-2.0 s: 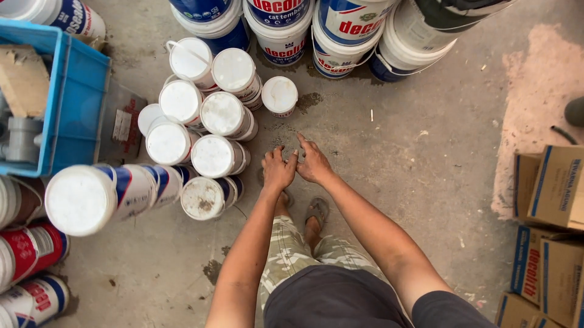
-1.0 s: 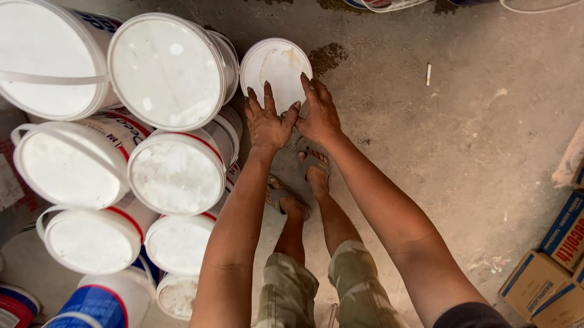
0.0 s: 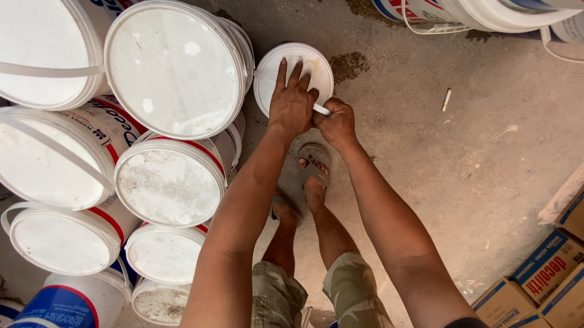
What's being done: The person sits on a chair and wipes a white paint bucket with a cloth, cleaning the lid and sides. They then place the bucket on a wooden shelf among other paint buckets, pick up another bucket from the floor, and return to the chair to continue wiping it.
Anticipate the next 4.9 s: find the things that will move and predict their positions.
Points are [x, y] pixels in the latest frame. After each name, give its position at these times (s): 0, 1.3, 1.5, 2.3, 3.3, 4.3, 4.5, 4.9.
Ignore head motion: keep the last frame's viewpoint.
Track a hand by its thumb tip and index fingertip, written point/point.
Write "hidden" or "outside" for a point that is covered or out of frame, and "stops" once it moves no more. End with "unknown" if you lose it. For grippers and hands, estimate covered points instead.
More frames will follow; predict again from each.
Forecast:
small white paint bucket: [293, 84] outside outside outside outside outside outside outside
left hand: [311, 109]/[311, 96] outside outside outside outside outside outside outside
right hand: [318, 116]/[323, 122] outside outside outside outside outside outside outside

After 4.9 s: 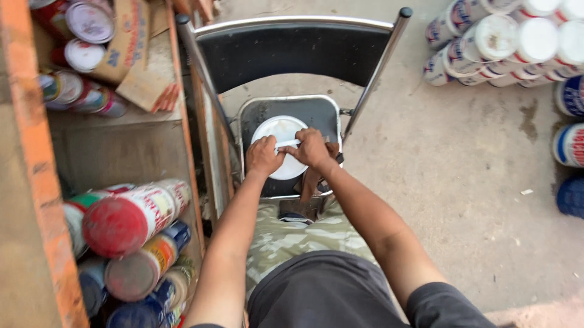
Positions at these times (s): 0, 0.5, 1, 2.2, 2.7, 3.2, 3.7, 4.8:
brown cloth: [315, 176] [315, 176] [315, 176] [314, 183] [304, 210] [286, 185] [340, 208] [293, 184]
left hand: [280, 149]/[272, 147] [275, 142]/[253, 129] [281, 149]/[277, 136] [288, 172]/[283, 156] [304, 195]/[301, 177] [278, 198]/[275, 192] [326, 216]/[327, 211] [285, 206]/[283, 202]
right hand: [284, 150]/[299, 145] [285, 146]/[305, 125] [290, 164]/[305, 147] [328, 159]/[332, 155] [307, 177]/[313, 165] [269, 148]/[263, 141] [335, 177]/[340, 176] [287, 143]/[285, 133]

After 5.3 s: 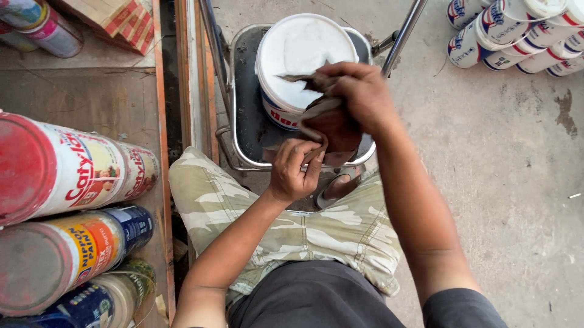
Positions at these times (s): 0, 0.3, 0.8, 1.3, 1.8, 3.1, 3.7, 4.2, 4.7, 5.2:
brown cloth: [330, 120] [345, 107] [339, 124] [355, 98] [327, 113] [344, 115] [359, 127] [329, 120] [336, 112] [342, 93]
left hand: [322, 153]/[319, 147] [333, 153]/[329, 142] [339, 159]/[335, 151] [366, 160]/[364, 153] [328, 150]/[324, 146] [350, 134]/[322, 145] [369, 138]/[361, 116] [332, 121]/[317, 114] [314, 112]/[309, 103] [310, 111]/[306, 104]
right hand: [333, 91]/[319, 72] [355, 52]/[342, 37] [313, 109]/[308, 118] [365, 52]/[350, 40] [285, 92]/[280, 101] [358, 106]/[366, 111] [389, 84]/[391, 73] [304, 85]/[300, 76] [303, 87]/[305, 82] [307, 93]/[304, 93]

